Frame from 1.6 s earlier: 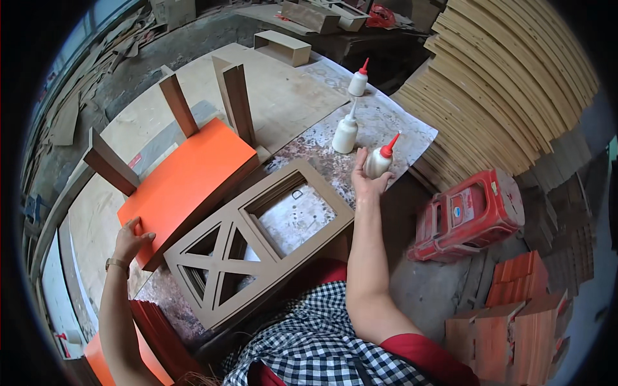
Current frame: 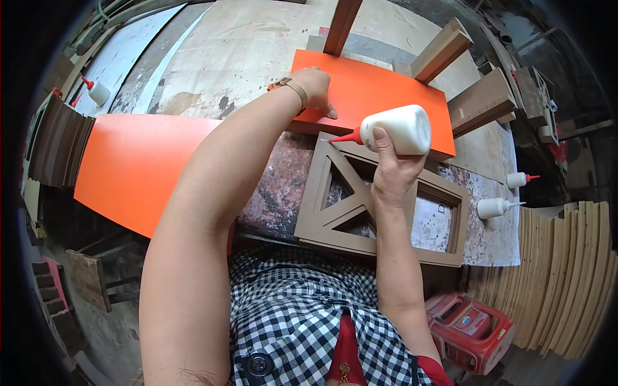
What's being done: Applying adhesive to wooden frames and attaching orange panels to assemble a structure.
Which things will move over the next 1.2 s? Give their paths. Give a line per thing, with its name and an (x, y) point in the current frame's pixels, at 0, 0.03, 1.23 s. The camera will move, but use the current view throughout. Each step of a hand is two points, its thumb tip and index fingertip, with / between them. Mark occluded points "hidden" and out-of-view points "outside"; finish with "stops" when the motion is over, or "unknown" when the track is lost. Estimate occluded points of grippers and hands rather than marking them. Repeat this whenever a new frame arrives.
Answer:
white glue bottle with red nozzle: (394, 130) (397, 132) (503, 214)
left hand: (329, 116)/(317, 94) (329, 116)/(317, 94) (317, 111)/(306, 85)
right hand: (377, 132)/(408, 124) (382, 133)/(412, 125) (504, 211)/(510, 214)

